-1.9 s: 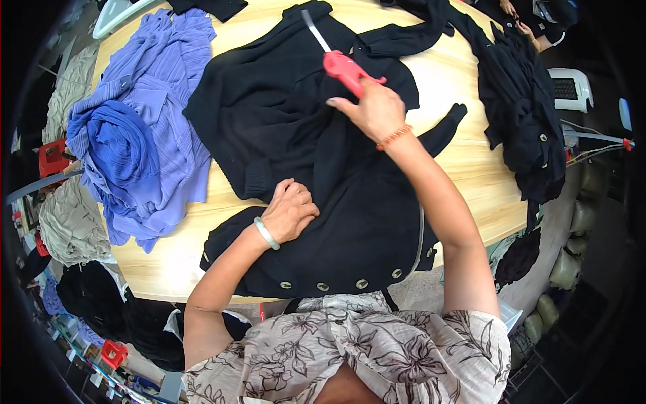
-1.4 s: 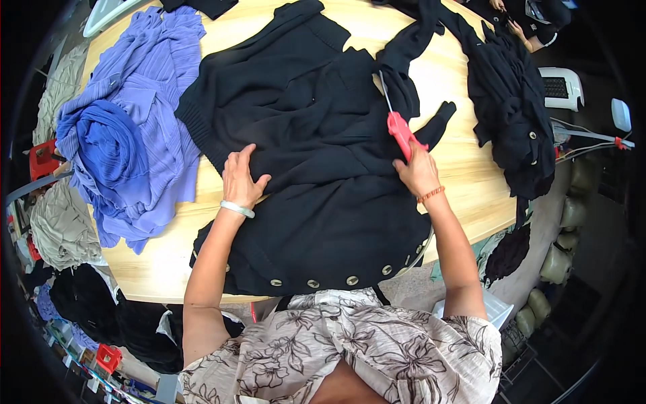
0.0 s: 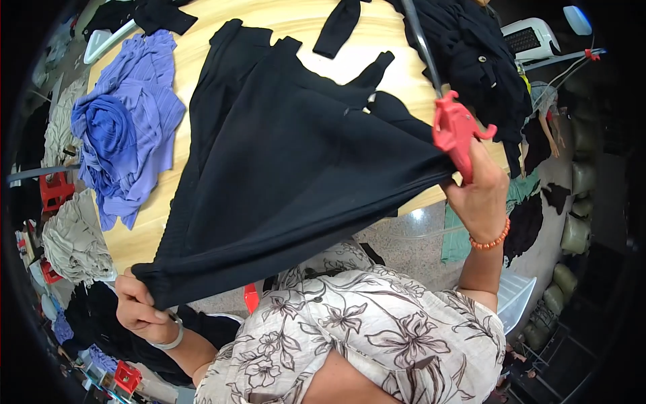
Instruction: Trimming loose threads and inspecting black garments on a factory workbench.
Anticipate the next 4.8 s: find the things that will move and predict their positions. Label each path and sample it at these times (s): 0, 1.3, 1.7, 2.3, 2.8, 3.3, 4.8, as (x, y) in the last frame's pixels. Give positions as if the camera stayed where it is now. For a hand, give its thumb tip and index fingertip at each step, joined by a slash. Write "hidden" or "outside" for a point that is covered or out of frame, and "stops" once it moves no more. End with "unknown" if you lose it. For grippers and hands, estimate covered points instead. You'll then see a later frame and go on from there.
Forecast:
red air blow gun: (456, 131) (411, 133) (422, 140) (423, 148) (418, 186) (325, 201) (243, 35)
black buttoned cardigan: (298, 172) (272, 176) (277, 174) (277, 160) (277, 160) (277, 160) (260, 134)
left hand: (173, 309)/(163, 317) (167, 252)/(166, 244) (160, 242)/(161, 240) (362, 193)/(362, 170) (363, 190)/(360, 170) (363, 192)/(363, 169) (236, 197)/(240, 184)
right hand: (445, 176)/(458, 137) (395, 165)/(394, 156) (405, 170)/(410, 170) (422, 161)/(432, 146) (424, 198)/(428, 192) (346, 207)/(338, 192) (234, 55)/(261, 55)

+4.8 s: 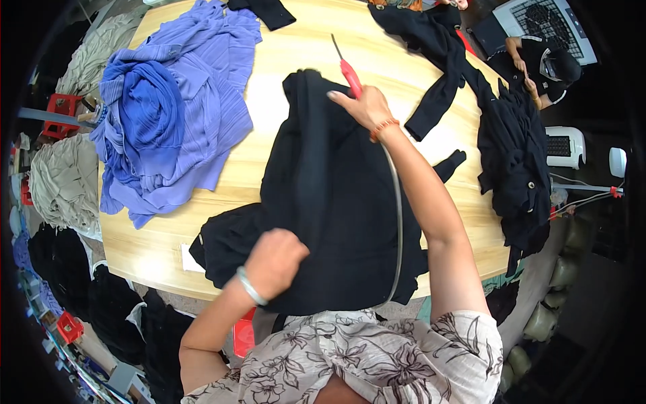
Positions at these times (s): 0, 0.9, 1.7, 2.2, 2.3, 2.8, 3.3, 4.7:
red air blow gun: (350, 78) (471, 233) (360, 318) (354, 326) (354, 328) (358, 335) (364, 328) (384, 321)
black buttoned cardigan: (328, 197) (347, 236) (331, 229) (341, 234) (340, 228) (350, 228) (366, 207) (359, 175)
left hand: (292, 262)/(303, 254) (251, 292)/(257, 287) (267, 280)/(266, 276) (303, 293)/(307, 283) (298, 286)/(297, 283) (336, 284)/(340, 283) (347, 259)/(360, 257) (383, 232)/(388, 226)
right hand: (332, 96)/(358, 109) (451, 249)/(454, 249) (370, 322)/(367, 313) (362, 335)/(361, 321) (362, 338)/(363, 326) (360, 349)/(364, 342) (360, 338)/(366, 335) (373, 334)/(380, 330)

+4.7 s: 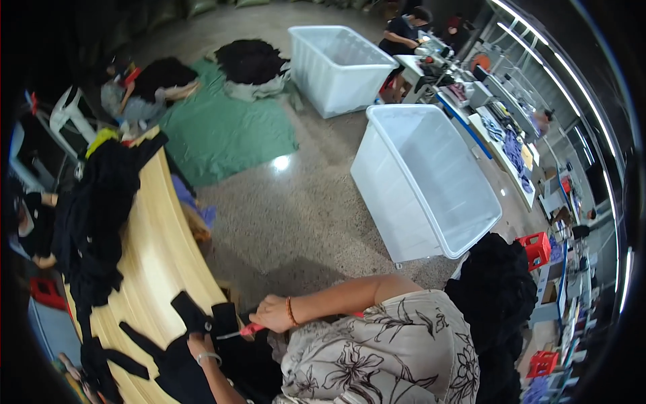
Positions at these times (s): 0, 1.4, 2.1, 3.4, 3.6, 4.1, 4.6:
red air blow gun: (250, 329) (242, 325) (226, 343) outside outside outside outside
black buttoned cardigan: (192, 369) (217, 381) (224, 393) outside stops
left hand: (205, 336)/(200, 335) (242, 362)/(218, 360) (225, 363)/(214, 369) outside outside outside outside
right hand: (271, 323)/(264, 319) (266, 313)/(259, 304) (240, 324)/(231, 321) outside outside/(250, 403) (250, 401)/(250, 399) (241, 403)/(242, 403)

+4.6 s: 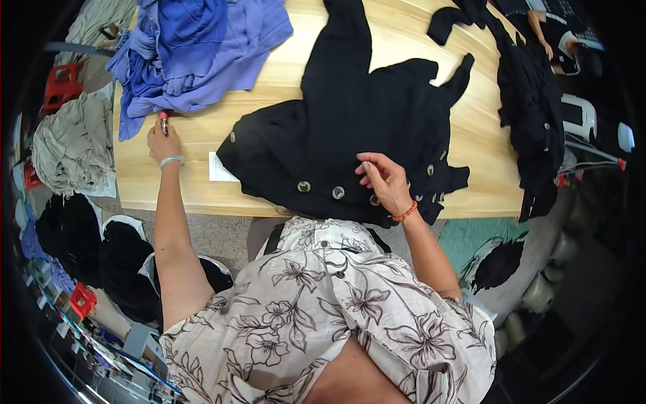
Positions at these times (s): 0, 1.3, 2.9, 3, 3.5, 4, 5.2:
black buttoned cardigan: (353, 141) (377, 141) (375, 148) (374, 147) (378, 149) (364, 144) (374, 146)
left hand: (169, 127)/(157, 118) (279, 180)/(290, 161) (256, 178)/(254, 170) (261, 179)/(258, 171) (249, 174)/(249, 165) (275, 153)/(273, 147) (285, 159)/(281, 153)
right hand: (366, 164)/(359, 159) (381, 187)/(385, 174) (453, 199)/(455, 194) (447, 201)/(453, 195) (410, 216)/(414, 204) (443, 179)/(449, 180) (304, 173)/(302, 150)

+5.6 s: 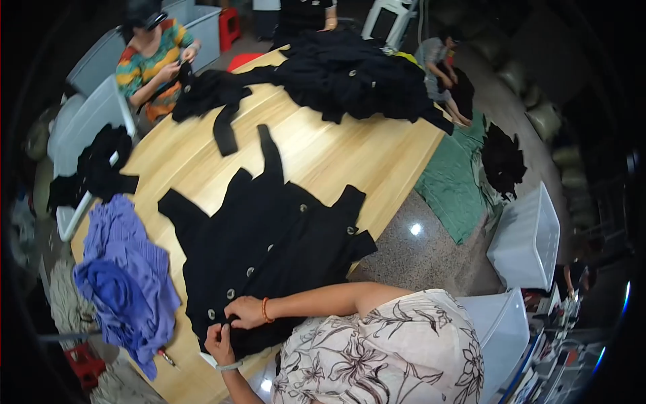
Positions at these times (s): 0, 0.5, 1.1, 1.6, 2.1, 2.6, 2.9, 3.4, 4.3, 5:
black buttoned cardigan: (268, 258) (264, 251) (264, 256) (260, 260) (255, 268) (258, 268) (250, 262) (241, 264) (257, 273) (260, 263)
left hand: (223, 326)/(223, 328) (218, 314)/(216, 314) (228, 327)/(221, 313) (222, 329)/(222, 324) (226, 319)/(210, 306) (235, 311)/(228, 294) (241, 291)/(236, 288) (246, 300)/(244, 295) (244, 307)/(238, 307) (261, 273)/(262, 275)
right hand: (234, 325)/(232, 318) (237, 326)/(231, 319) (235, 323)/(230, 315) (239, 321)/(234, 322) (250, 303)/(246, 299) (256, 308)/(251, 304) (253, 308)/(250, 302) (254, 304)/(244, 293) (263, 295)/(262, 289) (271, 284)/(266, 277)

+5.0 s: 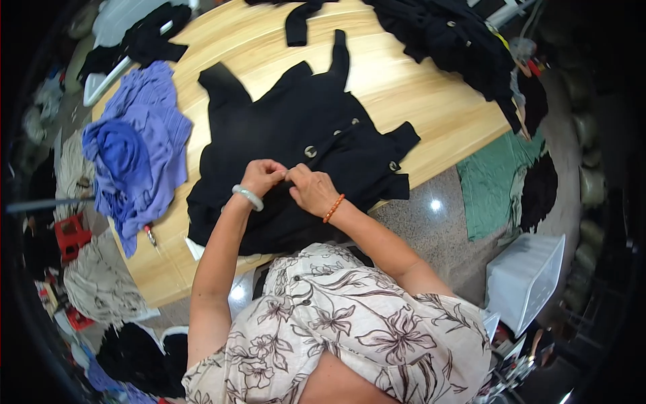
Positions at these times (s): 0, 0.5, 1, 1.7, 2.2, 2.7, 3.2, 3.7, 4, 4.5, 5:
black buttoned cardigan: (288, 162) (286, 163) (287, 166) (303, 154) (303, 151) (302, 154) (306, 151) (312, 152) (311, 149) (310, 150) (313, 155)
left hand: (285, 173)/(284, 175) (277, 184)/(279, 176) (276, 176)/(273, 176) (308, 156)/(308, 156) (305, 159)/(303, 156) (300, 164)/(300, 161) (300, 159)/(296, 155) (322, 146)/(321, 146) (321, 145)/(320, 143) (319, 153)/(323, 149) (331, 159)/(317, 156)
right hand: (292, 187)/(290, 178) (291, 185)/(287, 174) (298, 183)/(300, 174) (317, 168)/(317, 156) (314, 171)/(315, 160) (321, 166)/(313, 164) (348, 153)/(347, 151) (330, 159)/(329, 146) (327, 158)/(329, 147) (337, 160)/(329, 155) (349, 164)/(353, 156)

